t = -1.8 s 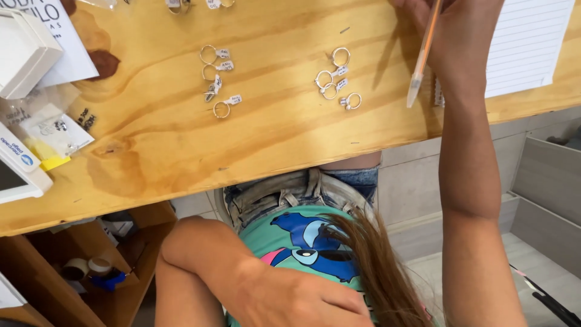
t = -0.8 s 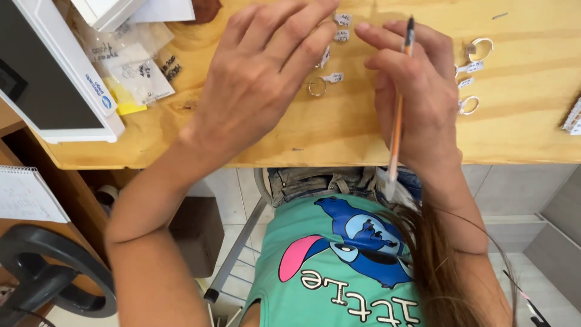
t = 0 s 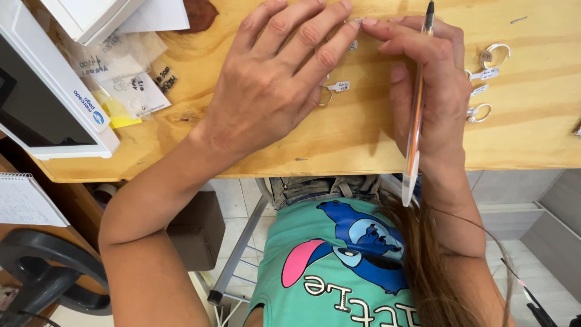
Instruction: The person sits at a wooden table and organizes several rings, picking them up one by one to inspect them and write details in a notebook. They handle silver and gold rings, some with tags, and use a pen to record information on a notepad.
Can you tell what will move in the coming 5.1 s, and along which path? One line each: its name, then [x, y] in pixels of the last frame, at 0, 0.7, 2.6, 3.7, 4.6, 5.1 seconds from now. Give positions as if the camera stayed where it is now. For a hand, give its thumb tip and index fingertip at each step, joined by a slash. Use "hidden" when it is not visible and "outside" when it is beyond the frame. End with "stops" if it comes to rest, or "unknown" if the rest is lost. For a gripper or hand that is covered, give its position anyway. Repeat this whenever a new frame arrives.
orange ballpoint pen: [418, 104] [429, 125] [436, 137] [417, 135] [415, 135] [412, 130]
left hand: [314, 59]/[353, 22] [316, 73]/[336, 38] unknown
right hand: [400, 51]/[382, 49] [412, 82]/[400, 68] [421, 96]/[419, 86] [406, 91]/[389, 93] [394, 94]/[388, 93] [375, 95]/[388, 93]

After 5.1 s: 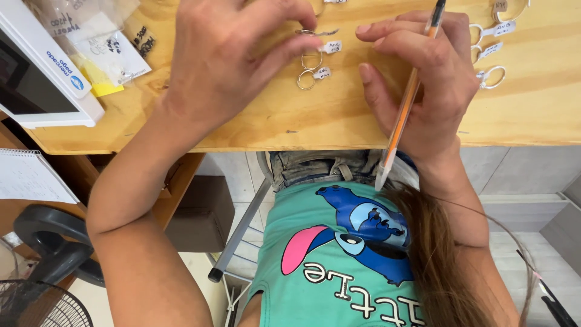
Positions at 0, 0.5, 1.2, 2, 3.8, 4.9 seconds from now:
orange ballpoint pen: [409, 93] [451, 132] outside outside outside outside
ornate silver ring with tag: [305, 32] [319, 32] stops
right hand: [369, 53]/[382, 49] [434, 71]/[447, 63] outside outside outside outside

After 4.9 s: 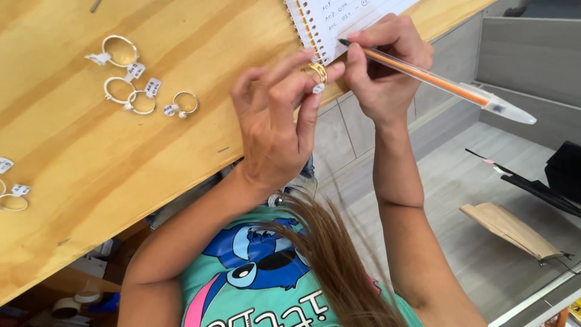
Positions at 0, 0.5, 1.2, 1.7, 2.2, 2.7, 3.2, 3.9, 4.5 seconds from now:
orange ballpoint pen: [436, 81] [426, 83] [427, 86] [427, 85] [428, 86] [448, 75] [450, 73] [442, 77] [437, 79]
right hand: [351, 39]/[355, 41] [344, 42]/[348, 43] [346, 42]/[350, 42] [348, 40]/[354, 41] [349, 41]/[354, 41] [362, 36]/[367, 39] [372, 32]/[376, 26] [365, 34]/[366, 35] [360, 35]/[361, 37]

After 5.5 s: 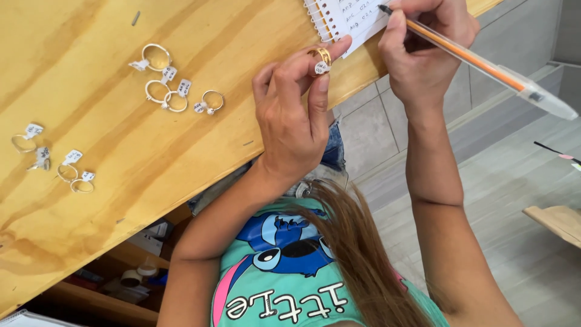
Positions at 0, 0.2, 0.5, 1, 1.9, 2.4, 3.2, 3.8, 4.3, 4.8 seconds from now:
orange ballpoint pen: [478, 62] [532, 33] [531, 30] [515, 25] [429, 132] [497, 56] [494, 39] [507, 18] outside [482, 24]
spiral notebook: [350, 15] [360, 11] [363, 4] outside [345, 15] [366, 4] [348, 8] outside outside outside
gold openwork band ring: [322, 56] [322, 57] [326, 63] [312, 103] [338, 109] [342, 84] [336, 90] [332, 95] hidden hidden
left hand: [321, 78]/[321, 69] [320, 76]/[320, 71] [317, 88]/[319, 77] [331, 113]/[319, 104] [329, 96]/[327, 90] [363, 92]/[345, 51] [383, 82]/[362, 53] [337, 89]/[325, 59] unknown
right hand: [395, 9]/[396, 11] outside outside outside [353, 90]/[349, 81] outside [403, 0]/[402, 2] outside outside outside

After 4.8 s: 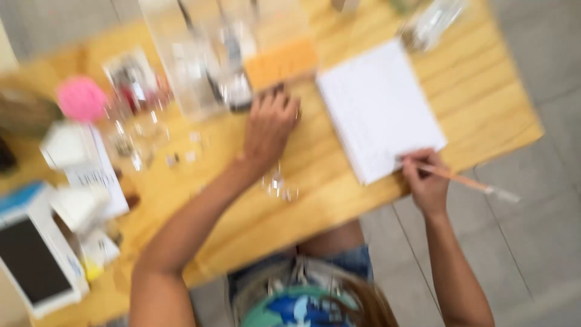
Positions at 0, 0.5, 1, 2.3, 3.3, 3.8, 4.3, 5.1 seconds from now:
orange ballpoint pen: [458, 179] [391, 176] [332, 175] [320, 176] [438, 180] [456, 190] [444, 191] [448, 190]
large gold flower ring: hidden [293, 123] [280, 159] [261, 171] [338, 159] [369, 154] stops
left hand: [293, 107]/[291, 106] [281, 138]/[272, 136] [243, 190]/[234, 177] [242, 183]/[243, 173] [332, 175]/[325, 163] [364, 166]/[356, 158] [366, 165]/[360, 157] [366, 165]/[361, 157]
right hand: [409, 158]/[409, 159] [343, 149]/[348, 120] [292, 172]/[284, 145] [273, 178]/[269, 156] [415, 154]/[407, 144] [406, 166]/[409, 166] [384, 172]/[383, 173] [387, 170]/[390, 172]

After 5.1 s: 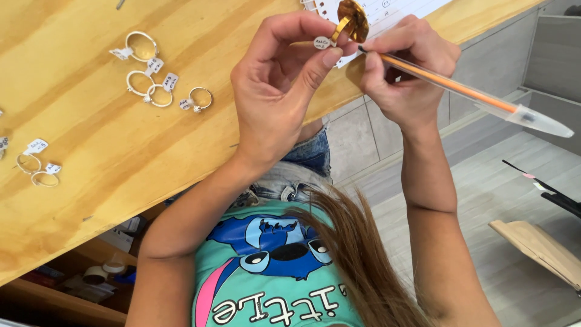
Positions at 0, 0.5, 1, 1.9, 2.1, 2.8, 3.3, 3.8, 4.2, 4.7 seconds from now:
orange ballpoint pen: [465, 92] [458, 96] [469, 91] [474, 83] [472, 84] [506, 65] [506, 66] [508, 66] [505, 72] [490, 73]
large gold flower ring: [350, 22] [349, 25] [350, 27] [350, 23] [350, 25] [357, 35] [349, 73] [353, 91] [348, 85] [344, 83]
left hand: [336, 55]/[326, 35] [337, 54]/[325, 35] [337, 57]/[326, 36] [337, 56]/[326, 35] [339, 55]/[327, 34] [337, 61]/[336, 45] [353, 85]/[351, 90] [356, 113]/[359, 120] [347, 111]/[351, 118] [343, 108]/[346, 120]
right hand: [368, 49]/[372, 50] [366, 48]/[370, 51] [375, 44]/[376, 44] [379, 41]/[382, 41] [380, 39]/[383, 40] [410, 25]/[411, 27] [414, 26]/[415, 28] [420, 26]/[420, 26] [410, 34]/[416, 36] [408, 39]/[416, 38]

